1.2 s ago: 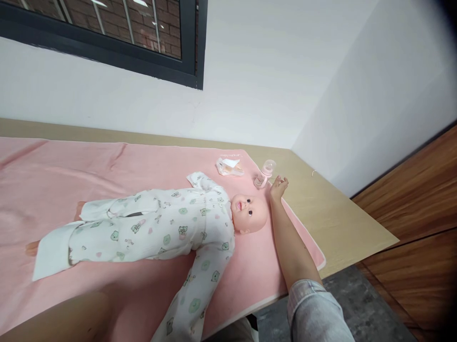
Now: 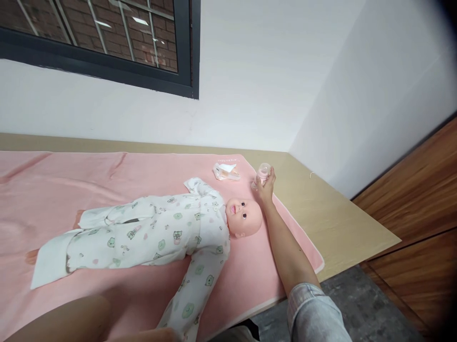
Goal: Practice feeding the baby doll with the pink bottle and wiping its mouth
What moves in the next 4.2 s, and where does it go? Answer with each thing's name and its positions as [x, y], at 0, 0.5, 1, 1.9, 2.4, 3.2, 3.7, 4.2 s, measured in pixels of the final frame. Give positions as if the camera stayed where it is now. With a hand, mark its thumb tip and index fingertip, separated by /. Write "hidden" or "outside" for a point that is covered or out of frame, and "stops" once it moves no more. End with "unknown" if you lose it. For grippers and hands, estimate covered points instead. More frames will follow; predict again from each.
pink baby bottle: [260, 180] [259, 181] [259, 168] [208, 172] [183, 165] [144, 184] [144, 185] [140, 183]
clear bottle cap: [265, 171] [264, 171] [266, 158] [220, 160] [273, 145] [253, 186] stops
right hand: [258, 177]/[271, 167] [258, 178]/[268, 165] [259, 165]/[273, 150] [216, 175]/[228, 147] [264, 154]/[287, 134] [252, 188]/[260, 176] [253, 184]/[262, 177] [253, 182]/[261, 177]

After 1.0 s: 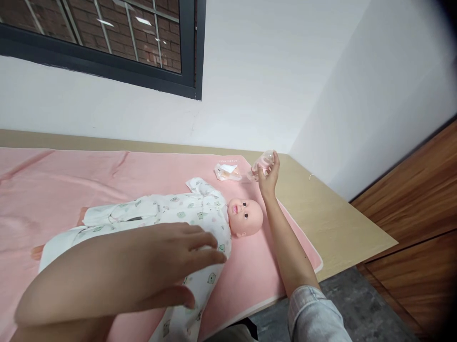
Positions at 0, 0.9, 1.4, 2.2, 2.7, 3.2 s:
pink baby bottle: [260, 169] [212, 172] [186, 165] [146, 183] [146, 184] [142, 182]
clear bottle cap: [268, 160] [224, 160] [275, 147] [254, 187] stops
right hand: [260, 166]/[274, 152] [222, 175]/[233, 148] [266, 155]/[289, 136] [253, 189]/[261, 177] [253, 185]/[262, 178] [254, 183]/[262, 178]

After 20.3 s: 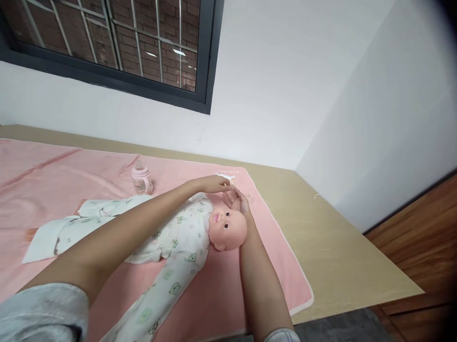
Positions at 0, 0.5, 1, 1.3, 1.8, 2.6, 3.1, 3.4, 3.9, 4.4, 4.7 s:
white wipe: [228, 178] [228, 178] [226, 180] [234, 182] [214, 195] [211, 185] [212, 185] [212, 180] [205, 220] stops
left hand: [234, 191]/[230, 194] [213, 178]/[215, 183] [205, 176]/[206, 179] [207, 178]/[207, 167] [208, 195]/[214, 184] [211, 186]/[214, 181] [212, 182]/[214, 179] [209, 176]/[212, 174] [208, 217]/[204, 220] stops

